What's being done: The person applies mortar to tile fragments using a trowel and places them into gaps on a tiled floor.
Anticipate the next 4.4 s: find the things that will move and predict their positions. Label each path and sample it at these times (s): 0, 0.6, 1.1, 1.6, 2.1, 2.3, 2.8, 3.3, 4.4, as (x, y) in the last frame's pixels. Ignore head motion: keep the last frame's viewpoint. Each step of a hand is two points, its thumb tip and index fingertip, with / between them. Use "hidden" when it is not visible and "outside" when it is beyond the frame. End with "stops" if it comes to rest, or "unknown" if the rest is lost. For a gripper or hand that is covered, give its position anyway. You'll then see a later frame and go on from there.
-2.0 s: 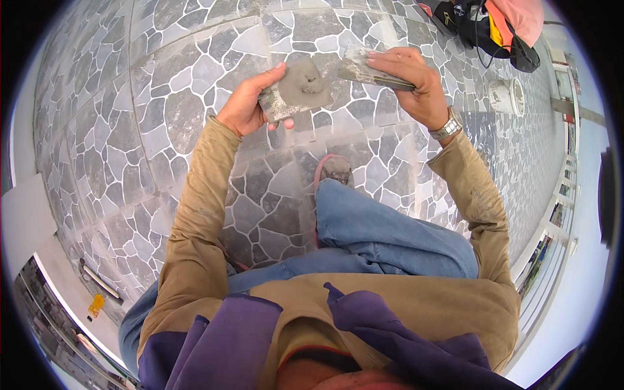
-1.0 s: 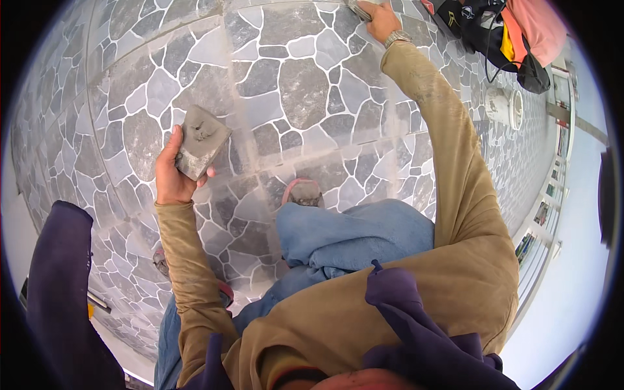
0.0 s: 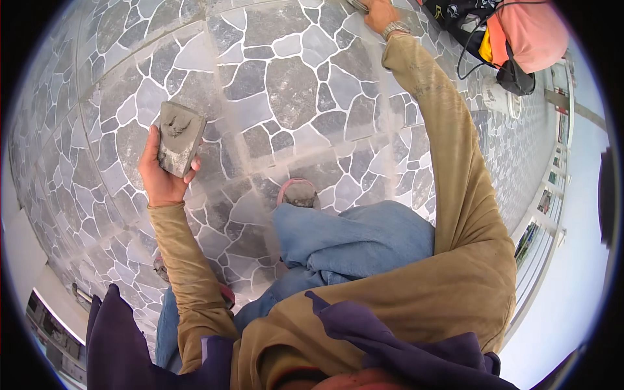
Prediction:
flat metal scraper with mortar-crusted grip: (179, 137) (180, 129) (193, 120) (174, 131) (308, 171) (313, 167) stops
flat metal scraper with dark grip: (358, 5) outside (267, 46) (277, 98) (314, 4) (323, 2) (283, 5) outside (232, 12)
left hand: (152, 130)/(184, 118) (152, 129)/(176, 112) (165, 112)/(189, 108) (164, 126)/(181, 122) (296, 172)/(306, 168) (299, 166)/(307, 161) stops
right hand: (366, 13)/outside (315, 10)/outside (284, 58)/(258, 35) (304, 86)/(260, 94) (325, 14)/outside (337, 10)/outside (293, 16)/(282, 2) outside (240, 20)/(229, 11)

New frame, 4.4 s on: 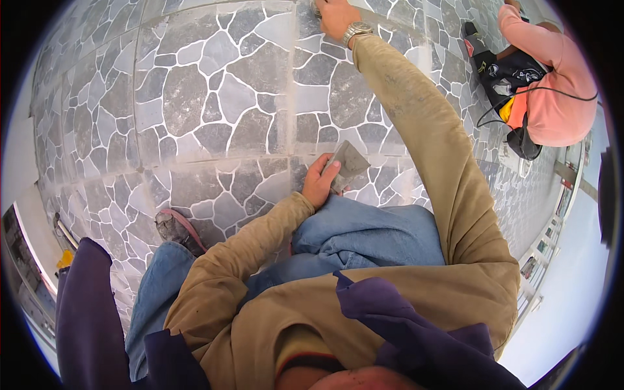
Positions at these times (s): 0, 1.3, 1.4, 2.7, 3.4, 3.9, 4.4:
flat metal scraper with mortar-crusted grip: (347, 164) (341, 163) (343, 164) (344, 159) (331, 48) (469, 63) (475, 160)
flat metal scraper with dark grip: (318, 8) (320, 8) (344, 1) outside (376, 11) (462, 120) (489, 261)
left hand: (338, 164)/(345, 161) (330, 160)/(337, 158) (333, 161)/(339, 159) (333, 155)/(339, 154) (310, 44)/(328, 48) (424, 19)/(459, 58) (473, 129)/(478, 142)
right hand: (323, 17)/(316, 6) (326, 18)/(325, 8) (337, 14)/(337, 5) (308, 0)/outside (388, 32)/(378, 5) (463, 143)/(466, 113) (486, 269)/(497, 256)

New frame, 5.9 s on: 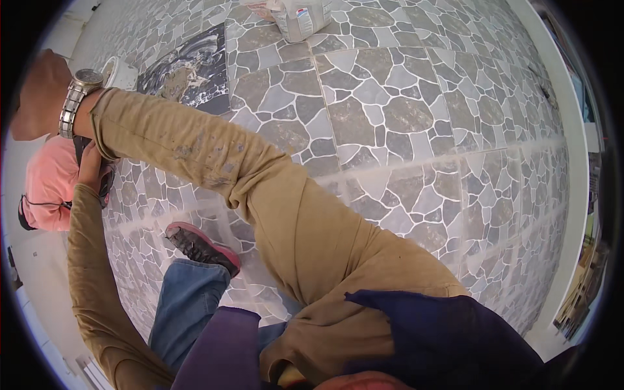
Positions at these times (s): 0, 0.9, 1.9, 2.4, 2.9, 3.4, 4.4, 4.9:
flat metal scraper with mortar-crusted grip: hidden (145, 95) (133, 107) (137, 99) (156, 97) (116, 107) (185, 58) (172, 52)
flat metal scraper with dark grip: hidden outside (336, 62) (344, 70) (273, 56) (178, 72) (213, 31) (188, 46)
left hand: (103, 145)/(107, 140) (136, 96)/(141, 104) (140, 99)/(148, 103) (130, 100)/(135, 104) (143, 99)/(151, 97) (105, 113)/(111, 114) (181, 54)/(187, 58) (172, 47)/(176, 52)

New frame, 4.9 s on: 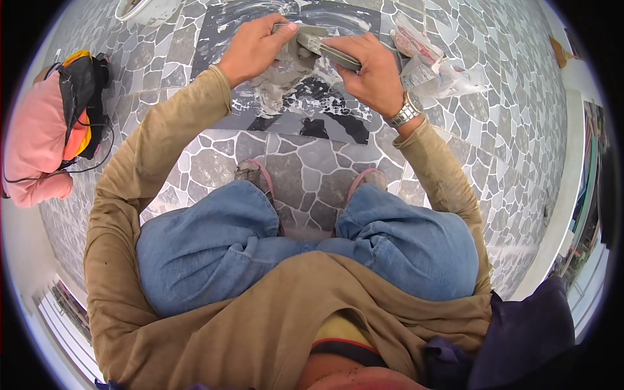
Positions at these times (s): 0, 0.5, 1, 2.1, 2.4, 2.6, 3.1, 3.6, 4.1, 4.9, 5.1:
flat metal scraper with mortar-crusted grip: (296, 41) (211, 26) (286, 155) stops
flat metal scraper with dark grip: (329, 52) (312, 51) (339, 61) (335, 67) (351, 66) (343, 47) (330, 41) (309, 31) (274, 61) (303, 47) (292, 41)
white plastic bucket: (148, 8) (148, 8) (148, 8) (157, 53) (142, 102) (137, 134) (147, 148) stops
blue sponge: hidden hidden hidden (159, 40) (159, 40) (159, 40) (158, 140) (143, 161) (126, 104) (146, 69) (104, 150)
left hand: (296, 29)/(290, 31) (200, 16)/(205, 17) (271, 108)/(268, 108) (156, 63)/(153, 57) (150, 123)/(146, 121) (154, 149)/(148, 150) (165, 147)/(157, 126) (141, 152)/(142, 134) (125, 89)/(135, 85) (156, 55)/(139, 49) (106, 140)/(92, 139)
right hand: (344, 66)/(329, 45) (324, 61)/(312, 44) (339, 68)/(339, 54) (350, 78)/(335, 61) (359, 74)/(348, 58) (347, 58)/(339, 41) (334, 48)/(328, 32) (315, 36)/(311, 25) (283, 61)/(280, 61) (317, 54)/(303, 48) (308, 45)/(290, 41)

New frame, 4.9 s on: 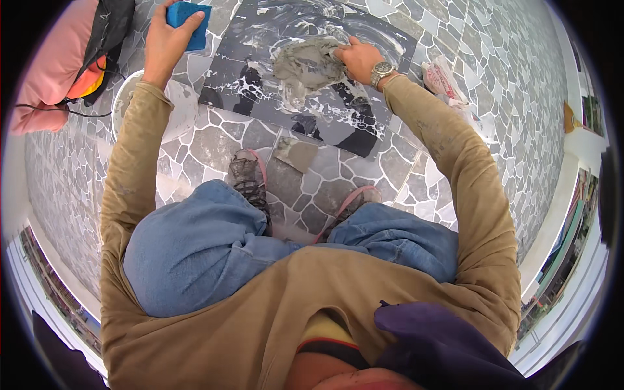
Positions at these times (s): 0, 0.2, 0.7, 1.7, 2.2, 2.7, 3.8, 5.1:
flat metal scraper with mortar-crusted grip: (294, 153) (294, 153) (294, 153) (305, 161) (294, 145) (287, 147) (253, 68) (283, 46)
flat metal scraper with dark grip: (341, 53) (333, 44) (302, 44) (324, 43) (328, 43) (330, 32) (323, 34) (353, 49)
blue sponge: (189, 25) (114, 99) (155, 113) stops
left hand: (201, 14)/(184, 2) (116, 88)/(101, 84) (133, 95)/(122, 88) (296, 163)/(293, 141) (290, 146)/(290, 136) (282, 144)/(283, 137) (251, 69)/(252, 59) (279, 53)/(281, 41)
right hand: (353, 64)/(341, 54) (348, 52)/(331, 43) (320, 54)/(314, 49) (335, 56)/(326, 52) (336, 49)/(327, 42) (338, 40)/(328, 30) (327, 40)/(322, 34) (350, 52)/(359, 49)

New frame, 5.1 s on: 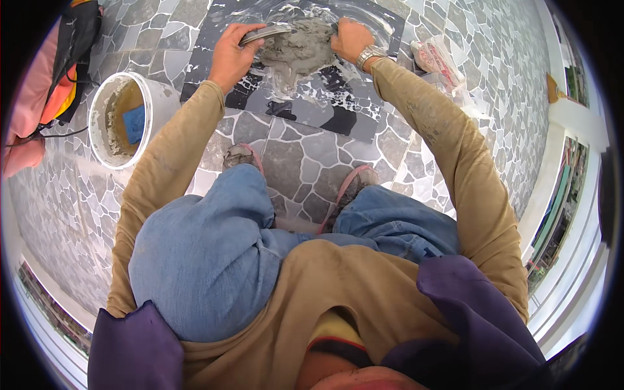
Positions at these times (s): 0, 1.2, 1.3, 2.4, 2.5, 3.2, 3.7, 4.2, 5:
flat metal scraper with mortar-crusted grip: (265, 33) (236, 32) (237, 32) (242, 43) (239, 44) (284, 29) (271, 41) (269, 43) (265, 34)
flat metal scraper with dark grip: (334, 31) (304, 36) (310, 40) (375, 36) (346, 38) (325, 27) (333, 29) (304, 43) (347, 31)
left hand: (260, 42)/(261, 28) (234, 36)/(232, 24) (234, 35)/(232, 23) (240, 47)/(240, 35) (235, 48)/(234, 36) (258, 35)/(285, 24) (270, 39)/(270, 32) (259, 31)/(263, 35) (252, 43)/(263, 30)
right hand: (332, 35)/(341, 31) (318, 43)/(299, 34) (323, 43)/(305, 33) (376, 40)/(381, 36) (350, 43)/(356, 38) (316, 26)/(321, 30) (333, 29)/(337, 19) (305, 56)/(306, 40) (350, 32)/(354, 24)

